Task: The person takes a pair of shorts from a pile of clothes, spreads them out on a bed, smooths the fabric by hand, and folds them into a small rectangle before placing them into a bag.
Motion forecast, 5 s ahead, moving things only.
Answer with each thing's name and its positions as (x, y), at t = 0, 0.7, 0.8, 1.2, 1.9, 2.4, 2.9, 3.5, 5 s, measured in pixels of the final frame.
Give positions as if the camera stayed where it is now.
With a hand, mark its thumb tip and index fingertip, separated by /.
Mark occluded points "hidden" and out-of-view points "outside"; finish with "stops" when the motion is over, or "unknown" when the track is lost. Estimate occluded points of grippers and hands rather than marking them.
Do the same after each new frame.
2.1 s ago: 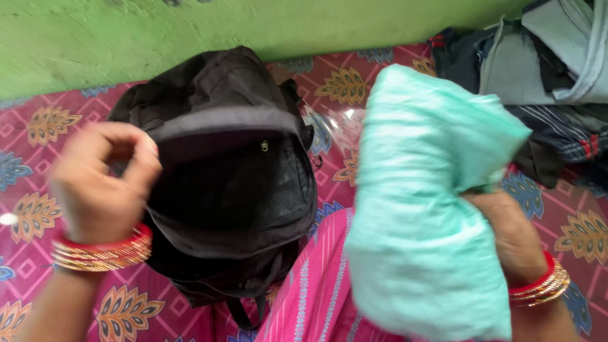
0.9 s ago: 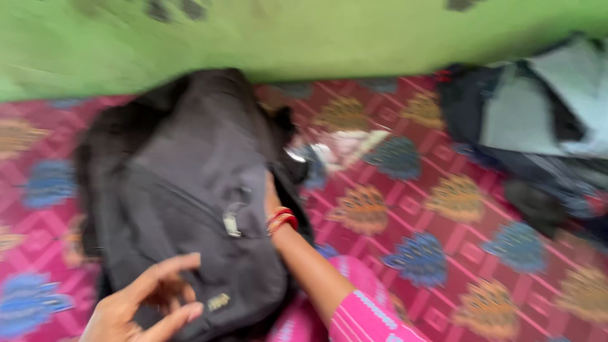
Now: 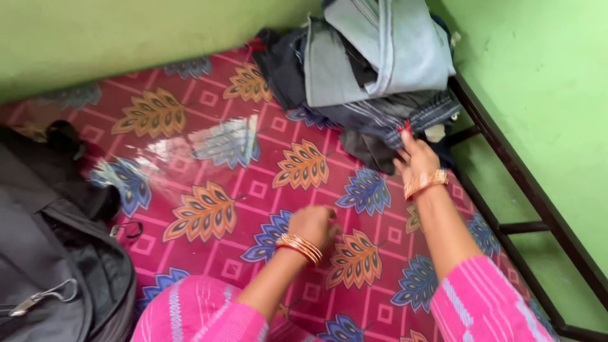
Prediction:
blue-gray shorts with red stripes: (389, 116) (350, 179) (345, 167) (350, 167) (378, 193) (366, 225) (369, 226) (375, 247) (348, 228)
left hand: (344, 225)/(336, 215) (307, 172)/(319, 170) (322, 180)/(314, 171) (329, 205)/(336, 192) (323, 177)/(333, 170) (355, 225)/(365, 203) (360, 221)/(370, 206) (364, 229)/(369, 214) (333, 188)/(338, 172)
right hand: (407, 138)/(414, 134) (369, 289)/(368, 280) (356, 282)/(355, 276) (381, 193)/(400, 165) (441, 162)/(435, 145) (390, 219)/(386, 204) (368, 276)/(375, 231) (389, 259)/(400, 236) (352, 197)/(347, 175)

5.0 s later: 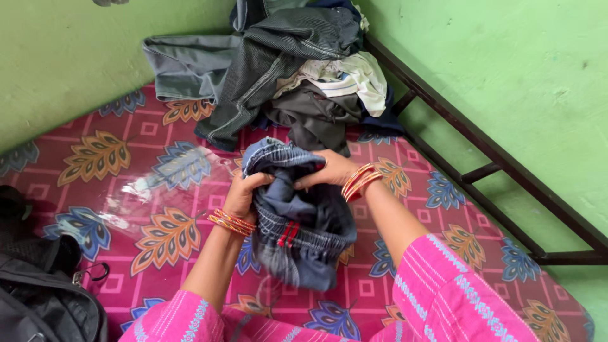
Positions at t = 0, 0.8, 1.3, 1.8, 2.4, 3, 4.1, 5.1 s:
blue-gray shorts with red stripes: (299, 214) (286, 197) (353, 183) (333, 211) (332, 178) (328, 200) (407, 152) (376, 183)
left hand: (277, 180)/(281, 165) (235, 147)/(278, 141) (236, 157)/(244, 154) (334, 223)/(341, 230) (275, 172)/(285, 166) (254, 149)/(284, 146) (336, 137)/(325, 97) (300, 123)/(302, 124)
right hand: (302, 184)/(294, 165) (311, 164)/(305, 163) (456, 123)/(467, 115) (346, 167)/(358, 173) (414, 132)/(413, 154) (445, 132)/(437, 134) (607, 67)/outside (451, 200)/(451, 179)

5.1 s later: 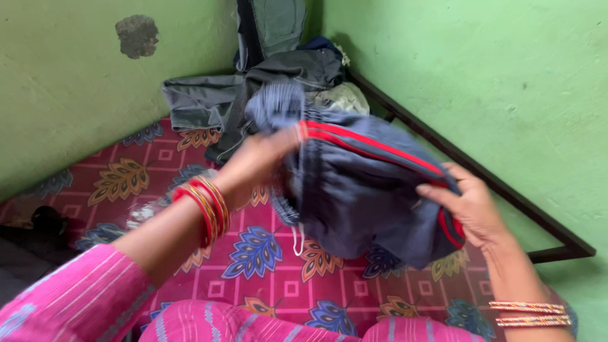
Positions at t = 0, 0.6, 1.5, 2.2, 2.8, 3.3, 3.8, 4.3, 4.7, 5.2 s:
blue-gray shorts with red stripes: (356, 181) (357, 159) (309, 249) (297, 271) (291, 262) (312, 253) (307, 259) (298, 257) (293, 260) (293, 259)
left hand: (285, 131)/(288, 133) (251, 106)/(274, 114) (220, 296)/(226, 294) (232, 216)/(217, 193) (229, 227)/(220, 196) (236, 227)/(222, 194) (232, 230)/(223, 195) (234, 230)/(225, 196) (279, 198)/(284, 202) (267, 188)/(278, 188)
right hand: (426, 194)/(425, 176) (528, 140)/(526, 133) (466, 305)/(449, 299) (307, 225)/(302, 224) (323, 209)/(326, 194) (429, 169)/(423, 159) (370, 190)/(379, 191) (356, 201)/(356, 194) (304, 218)/(305, 216) (308, 209)/(308, 206)

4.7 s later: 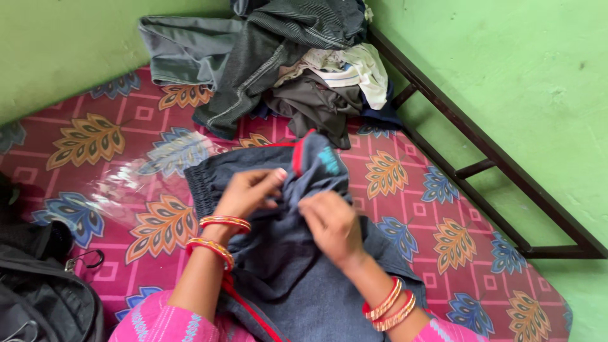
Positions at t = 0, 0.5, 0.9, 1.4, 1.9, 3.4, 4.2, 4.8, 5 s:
blue-gray shorts with red stripes: (290, 247) (291, 247) (295, 242) (307, 235) (306, 232) (322, 235) (330, 244) (326, 240) (332, 244)
left hand: (278, 175)/(282, 179) (266, 163)/(279, 164) (271, 182)/(266, 157) (225, 186)/(218, 162) (204, 163)/(160, 144) (238, 159)/(240, 154) (244, 180)/(235, 171) (296, 202)/(281, 157) (296, 201)/(283, 156)
right hand: (309, 204)/(309, 202) (314, 194)/(313, 190) (367, 174)/(366, 174) (371, 198)/(373, 173) (382, 209)/(396, 184) (455, 184)/(460, 177) (445, 185)/(456, 163) (330, 197)/(346, 164) (397, 185)/(416, 163)

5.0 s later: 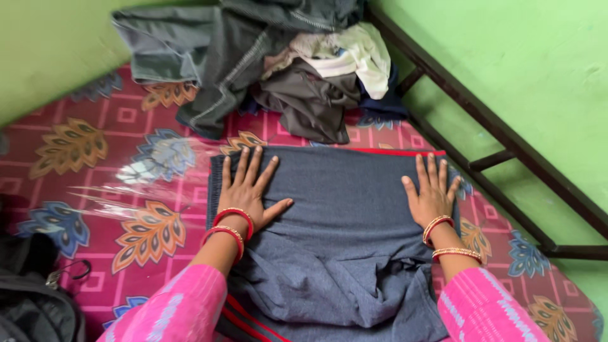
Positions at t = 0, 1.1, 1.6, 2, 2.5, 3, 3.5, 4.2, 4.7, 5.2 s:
blue-gray shorts with red stripes: (333, 242) (325, 237) (327, 235) (329, 237) (322, 233) (321, 239) (316, 232) (326, 224) (333, 216) (337, 173)
left hand: (291, 200)/(274, 153) (285, 197)/(270, 152) (284, 196)/(268, 150) (284, 197)/(268, 151) (282, 195)/(268, 150) (284, 193)/(267, 147) (252, 181)/(239, 149) (221, 209)/(202, 216) (242, 158)/(237, 152) (236, 203)/(218, 193)
right hand: (399, 176)/(419, 151) (287, 190)/(292, 157) (309, 198)/(318, 162) (388, 197)/(407, 168) (276, 207)/(282, 165) (417, 187)/(436, 177) (430, 237)/(436, 229) (475, 254)/(478, 233) (430, 144)/(448, 147) (447, 206)/(454, 208)

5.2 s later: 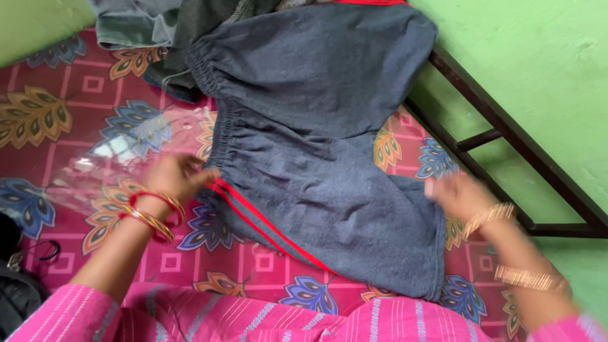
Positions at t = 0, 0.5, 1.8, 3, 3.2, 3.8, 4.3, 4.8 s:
blue-gray shorts with red stripes: (323, 147) (319, 145) (317, 150) (308, 149) (305, 149) (304, 149) (312, 146) (318, 148)
left hand: (217, 175)/(199, 164) (201, 204)/(190, 214) (207, 199)/(205, 204) (278, 199)/(265, 152) (276, 201)/(261, 152) (272, 200)/(256, 149) (224, 215)/(224, 164) (267, 219)/(269, 175)
right hand: (432, 183)/(438, 186) (431, 213)/(436, 217) (439, 207)/(443, 197) (294, 207)/(311, 170) (402, 202)/(429, 183) (381, 196)/(400, 172) (300, 206)/(323, 170) (308, 203)/(330, 169)

